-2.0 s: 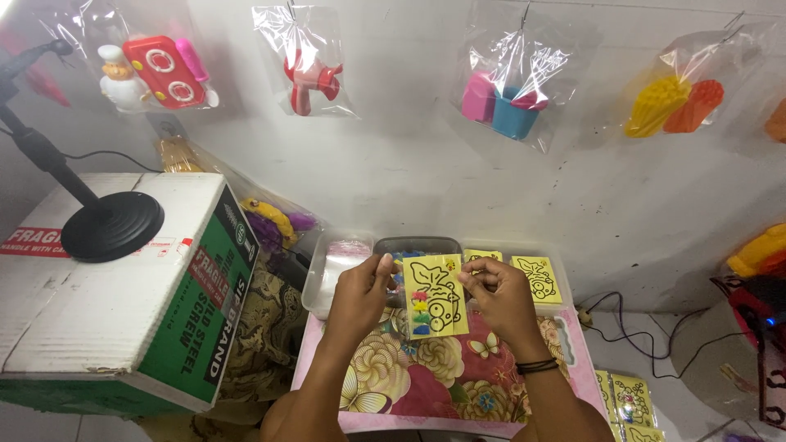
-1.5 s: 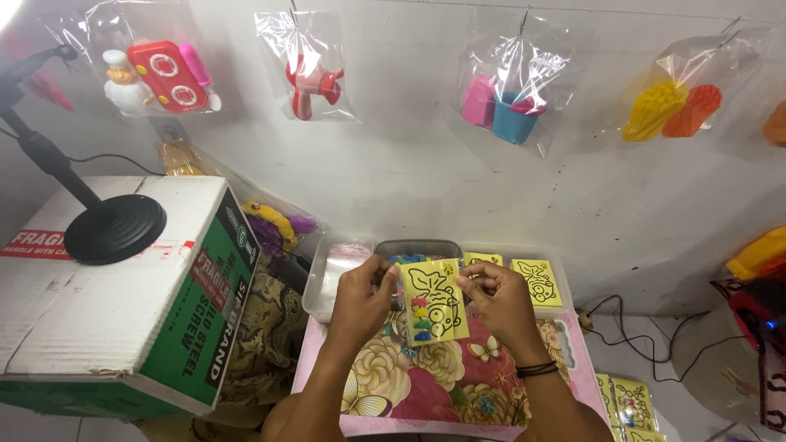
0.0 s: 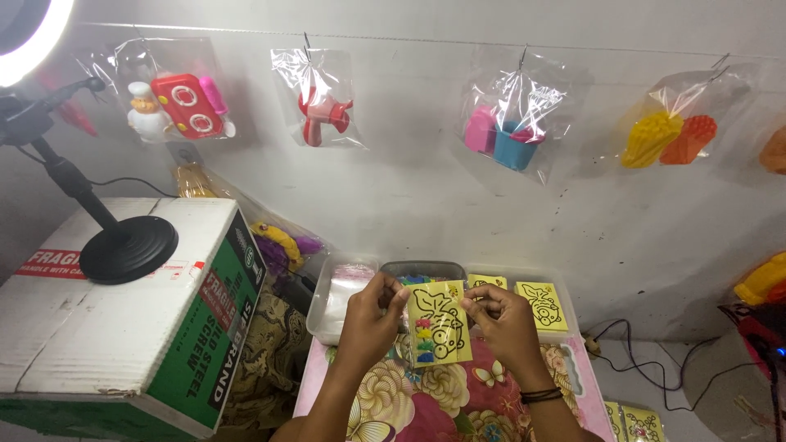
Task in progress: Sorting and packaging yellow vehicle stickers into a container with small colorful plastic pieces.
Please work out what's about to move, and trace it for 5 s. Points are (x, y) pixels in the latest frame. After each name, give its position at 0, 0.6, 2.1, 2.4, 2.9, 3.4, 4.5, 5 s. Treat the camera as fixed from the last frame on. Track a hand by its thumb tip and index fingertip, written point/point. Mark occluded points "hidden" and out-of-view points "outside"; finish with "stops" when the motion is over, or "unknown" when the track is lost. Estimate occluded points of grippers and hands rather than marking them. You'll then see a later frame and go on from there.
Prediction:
bagged yellow fish card with colorful pieces: (438, 323) (447, 314) (490, 306) (596, 348) outside outside (630, 408) (625, 398)
left hand: (409, 292)/(403, 300) (418, 306)/(415, 311) (401, 315)/(403, 316) (408, 328)/(412, 320) (419, 341)/(415, 333) (408, 354)/(403, 349) unknown
right hand: (464, 305)/(462, 298) (475, 298)/(475, 293) (520, 289)/(520, 285) (635, 346)/(634, 344) outside outside (654, 401)/(650, 402) (617, 410)/(621, 396)

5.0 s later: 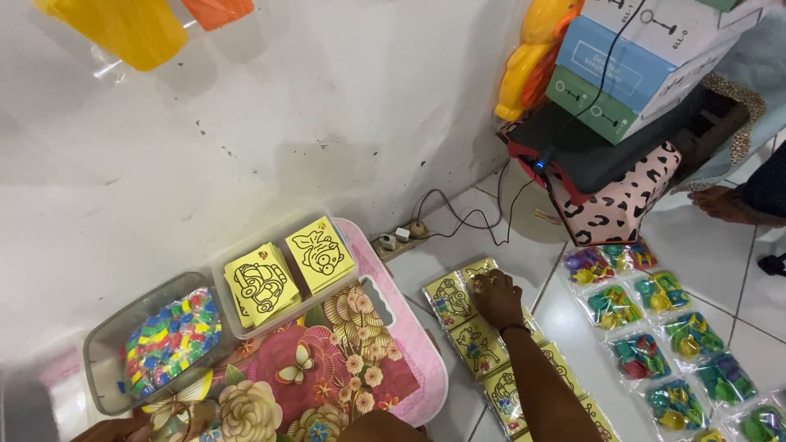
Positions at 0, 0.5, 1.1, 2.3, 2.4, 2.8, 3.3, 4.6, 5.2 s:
small clear plastic bag: hidden hidden hidden (60, 433) (60, 433) outside outside outside outside
right hand: (477, 295)/(477, 278) (478, 292)/(479, 281) (467, 299)/(460, 293) outside/(272, 425) outside/(258, 420) outside outside (162, 434)/(156, 421) outside

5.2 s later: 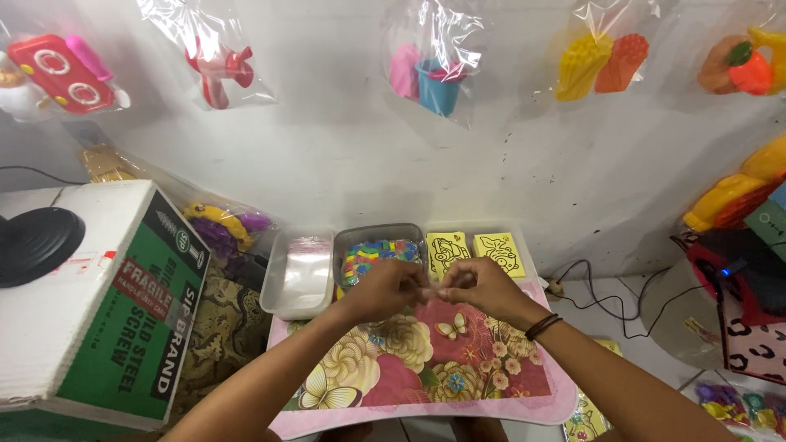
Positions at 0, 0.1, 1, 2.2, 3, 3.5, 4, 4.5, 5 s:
small clear plastic bag: (427, 302) (429, 300) (419, 290) (416, 300) (420, 302) (399, 280) stops
left hand: (425, 298)/(428, 293) (423, 292)/(422, 290) (409, 274)/(406, 278) (416, 287)/(411, 286) (411, 286)/(404, 289) (398, 266)/(395, 279) stops
right hand: (444, 296)/(443, 288) (442, 292)/(442, 287) (447, 267)/(444, 281) (445, 280)/(431, 276) (450, 282)/(429, 258) (490, 265)/(490, 257) (462, 280)/(468, 274) (457, 287)/(461, 280) (459, 285)/(462, 279)

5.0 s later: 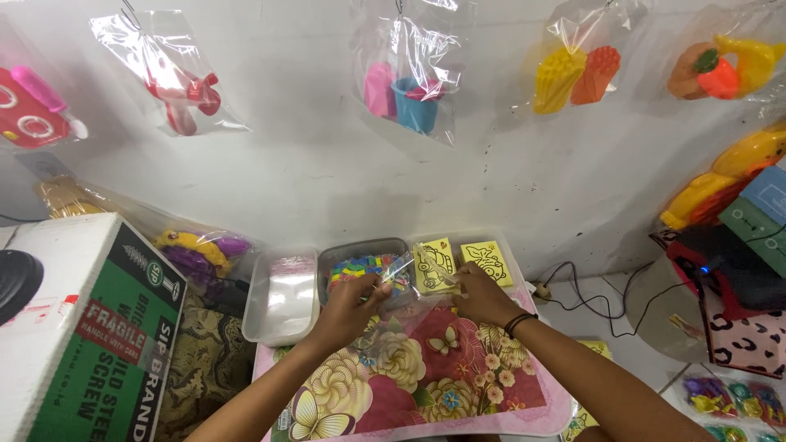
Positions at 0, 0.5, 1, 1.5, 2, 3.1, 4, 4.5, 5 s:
yellow car picture card: (435, 265) (433, 267) (440, 261) (447, 214) (446, 256) (458, 339) (451, 362) (429, 355) (398, 329)
small clear plastic bag: (394, 298) (396, 301) (396, 306) (388, 307) (385, 300) (404, 331) (398, 327) (385, 311) (392, 318)
left hand: (385, 285)/(385, 297) (387, 286)/(386, 301) (387, 291)/(383, 306) (383, 295)/(377, 303) (378, 291)/(371, 298) (389, 326)/(398, 320) (379, 321)/(381, 312) (368, 303)/(372, 300) (374, 303)/(382, 300)
right hand: (451, 298)/(453, 292) (454, 298)/(450, 288) (460, 267)/(456, 260) (499, 212)/(511, 177) (484, 260)/(485, 248) (461, 308)/(458, 294) (470, 375)/(448, 333) (440, 337)/(431, 321) (440, 273)/(426, 300)

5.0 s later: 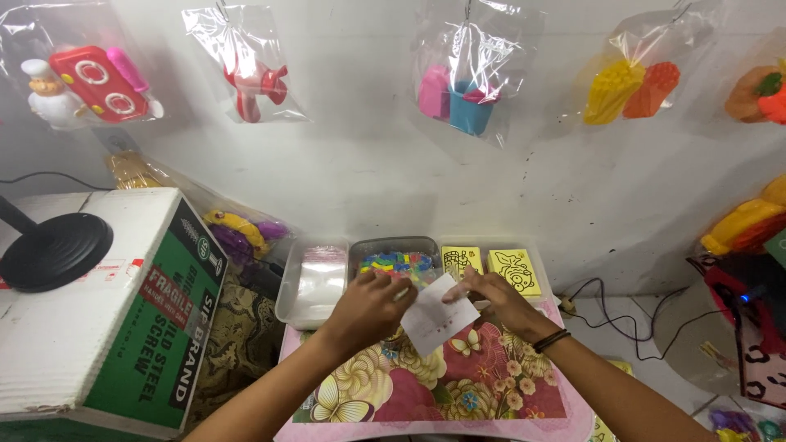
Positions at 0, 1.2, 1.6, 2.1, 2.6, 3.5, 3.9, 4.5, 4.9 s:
yellow car picture card: (438, 314) (436, 314) (440, 311) (448, 306) (477, 259) (482, 262) (480, 263) (477, 276) (468, 286)
left hand: (402, 294)/(410, 292) (421, 306)/(414, 312) (421, 302)/(422, 304) (427, 303)/(429, 299) (424, 297)/(420, 303) (416, 296)/(415, 305) stops
right hand: (469, 271)/(451, 297) (458, 301)/(449, 298) (485, 253)/(457, 250) (450, 301)/(429, 277) (502, 247)/(496, 241) (507, 250)/(506, 246) (503, 251)/(503, 247) (496, 257)/(492, 256) (484, 266)/(478, 265)

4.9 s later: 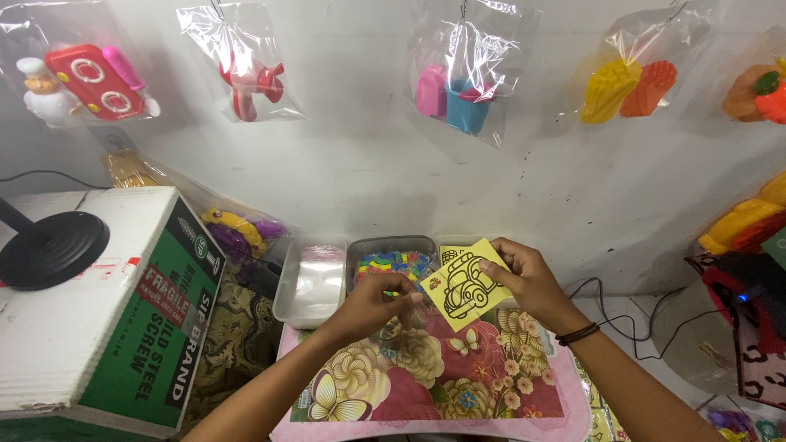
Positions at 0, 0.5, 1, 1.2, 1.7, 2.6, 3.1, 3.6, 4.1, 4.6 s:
yellow car picture card: (467, 284) (457, 288) (448, 291) (443, 292) (432, 303) (407, 334) (407, 335) (416, 282) (416, 267) (417, 270)
small clear plastic bag: (416, 317) (419, 321) (418, 321) (417, 322) (417, 325) (407, 333) (409, 329) (420, 281) (422, 266) (423, 270)
left hand: (415, 297)/(415, 304) (418, 300)/(416, 308) (414, 294)/(414, 301) (410, 292)/(409, 297) (413, 295)/(410, 297) (414, 298)/(411, 298) (414, 289)/(407, 290) (397, 267)/(391, 278) (395, 275)/(399, 266) (393, 275)/(398, 267)
right hand: (483, 263)/(476, 262) (471, 272)/(477, 247) (469, 270)/(465, 255) (468, 273)/(462, 258) (462, 280)/(450, 266) (438, 306)/(426, 291) (433, 312)/(425, 286) (446, 277)/(446, 252) (463, 255)/(463, 260) (461, 265)/(454, 270)

